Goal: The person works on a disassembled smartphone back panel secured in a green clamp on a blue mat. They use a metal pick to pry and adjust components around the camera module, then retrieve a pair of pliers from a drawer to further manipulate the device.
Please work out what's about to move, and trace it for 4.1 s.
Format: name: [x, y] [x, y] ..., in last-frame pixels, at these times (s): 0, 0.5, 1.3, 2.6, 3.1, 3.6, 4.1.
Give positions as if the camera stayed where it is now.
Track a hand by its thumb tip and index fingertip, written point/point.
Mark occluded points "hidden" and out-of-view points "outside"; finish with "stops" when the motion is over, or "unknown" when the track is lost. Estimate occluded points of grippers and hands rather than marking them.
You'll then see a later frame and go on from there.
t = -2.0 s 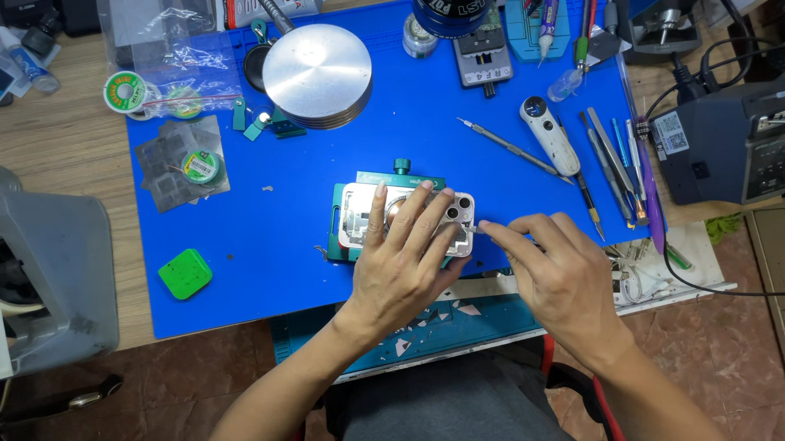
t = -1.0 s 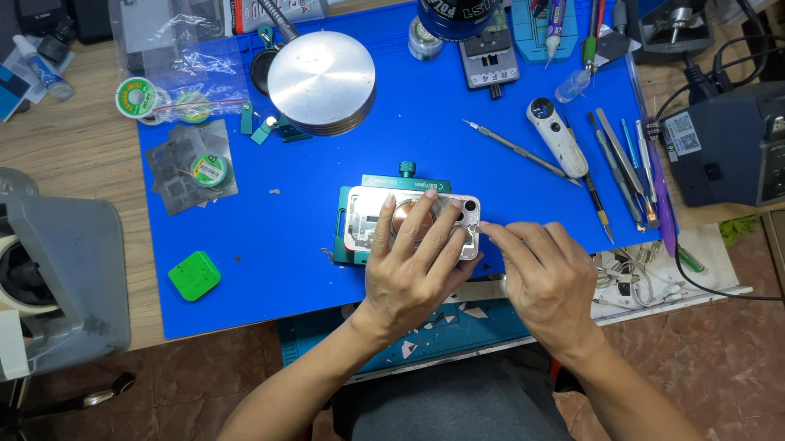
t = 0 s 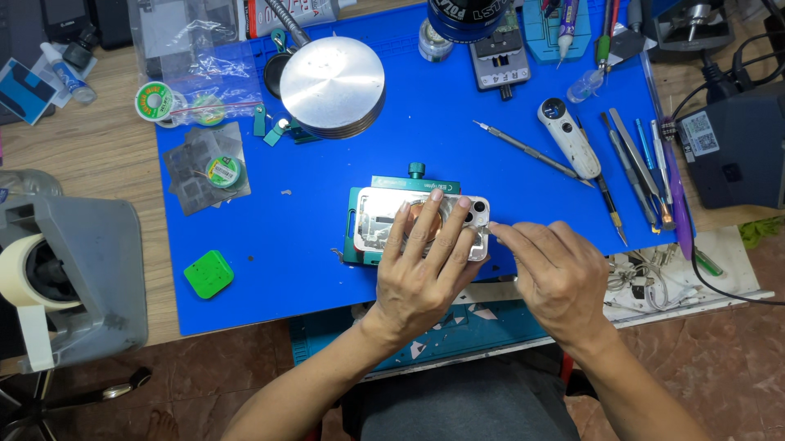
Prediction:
white smartphone with exposed copper coil: [421, 224] [421, 224] [421, 224] [421, 224] [421, 224] [420, 224] [389, 233]
green phone clamp: [412, 222] [412, 222] [412, 222] [412, 222] [412, 222] [418, 227] [387, 235]
thin metal pick: [557, 246] [557, 246] [550, 255] [574, 251] [580, 238] [532, 255] [499, 237]
left hand: [487, 250]/[477, 226] [487, 250]/[477, 223] [488, 251]/[480, 222] [497, 267]/[467, 206] [476, 285]/[467, 177] [437, 286]/[443, 167] [414, 279]/[385, 173]
right hand: [512, 237]/[495, 229] [510, 234]/[493, 227] [505, 234]/[490, 230] [522, 243]/[506, 225] [541, 225]/[506, 219] [489, 254]/[481, 219] [462, 235]/[448, 207]

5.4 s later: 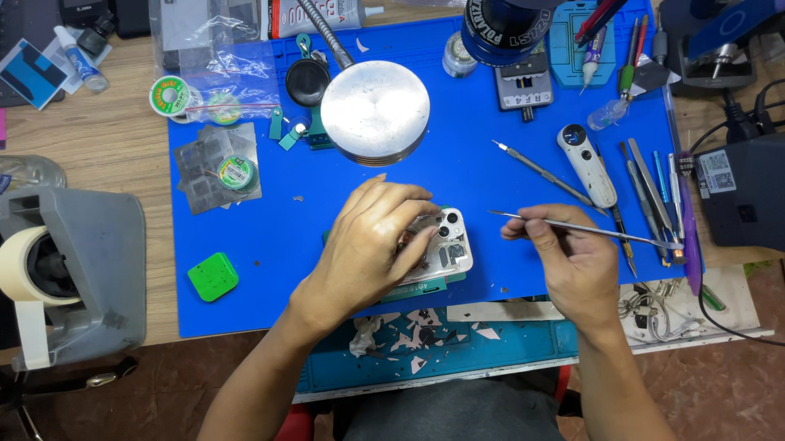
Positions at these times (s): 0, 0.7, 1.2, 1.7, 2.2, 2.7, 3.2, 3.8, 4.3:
white smartphone with exposed copper coil: [408, 250] [406, 251] [404, 254] [405, 258] [403, 255] [404, 257] [412, 255] [431, 228] [431, 228]
green phone clamp: [402, 255] [395, 253] [393, 258] [395, 260] [393, 257] [398, 260] [406, 257] [427, 218] [427, 218]
thin metal pick: [584, 228] [527, 173] [490, 156] [470, 146] [530, 156] [496, 213] [520, 230] [546, 304] [559, 303]
left hand: [436, 231]/[436, 213] [481, 280]/[444, 199] [469, 267]/[445, 211] [472, 269]/[450, 214] [473, 274]/[449, 210] [382, 319]/[293, 243] [347, 299]/[342, 246] [381, 269]/[345, 217] [472, 295]/[445, 280]
right hand: [532, 220]/[518, 215] [497, 186]/[482, 194] [479, 167]/[469, 189] [466, 163]/[462, 190] [507, 168]/[489, 181] [473, 195]/[439, 191] [507, 207]/[463, 201] [563, 282]/[576, 232] [509, 309]/[496, 296]

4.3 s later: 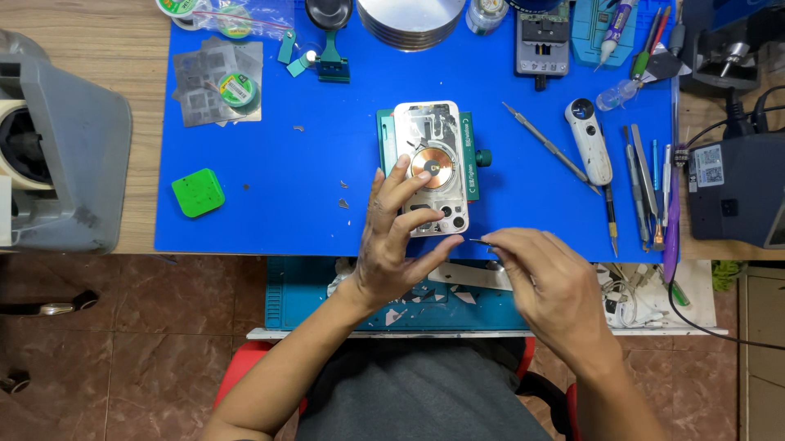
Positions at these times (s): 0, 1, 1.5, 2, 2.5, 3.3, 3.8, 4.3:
thin metal pick: [546, 250] [536, 243] [536, 240] [536, 231] [539, 238] [541, 223] [536, 240] [541, 232]
right hand: [496, 253]/[486, 239] [479, 232]/[470, 230] [476, 226]/[472, 228] stops

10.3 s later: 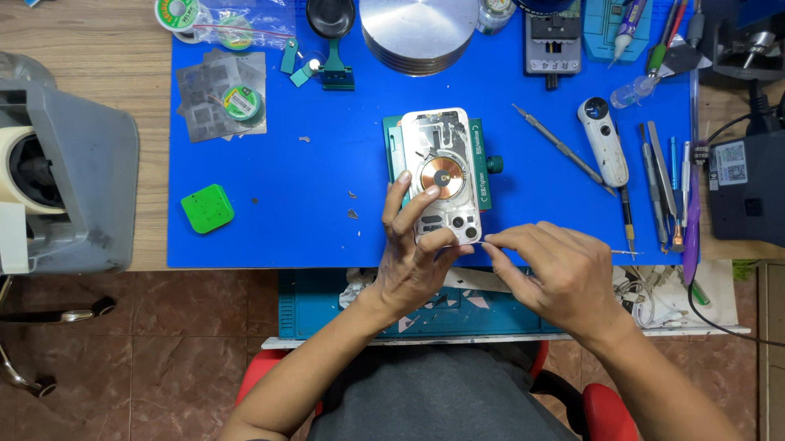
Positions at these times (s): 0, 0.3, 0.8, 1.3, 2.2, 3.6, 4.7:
thin metal pick: [559, 247] [556, 254] [559, 249] [565, 237] [584, 237] [563, 253] [548, 176]
left hand: [472, 246]/[450, 238] [474, 246]/[448, 238] [473, 245]/[451, 238] [473, 245]/[448, 236] [479, 256]/[437, 236] [464, 249]/[437, 236] [331, 225]/[309, 216]
right hand: [486, 246]/[487, 244] [488, 244]/[486, 243] [483, 242]/[483, 243] [493, 240]/[490, 238] [523, 231]/[517, 226] [496, 249]/[485, 244] [703, 195]/[727, 163]

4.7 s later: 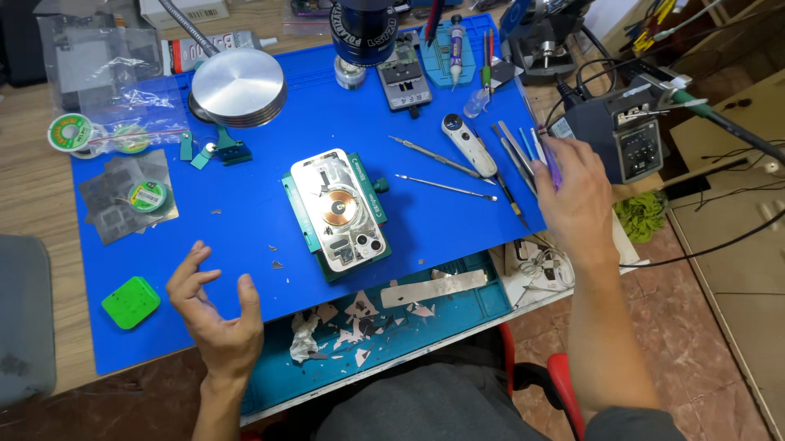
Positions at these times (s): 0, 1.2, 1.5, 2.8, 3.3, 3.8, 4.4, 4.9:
white tool drawer: hidden hidden hidden [101, 436] [131, 383] [138, 367] outside outside
left hand: [243, 279]/[217, 275] [265, 266]/[262, 261] [258, 279]/[256, 278] [166, 428]/[171, 417] [75, 395]/[89, 379] [86, 382]/[86, 366] outside outside
right hand: [535, 163]/[542, 136] [452, 249]/[453, 235] [477, 214]/[477, 199] [433, 241]/[438, 246] unknown

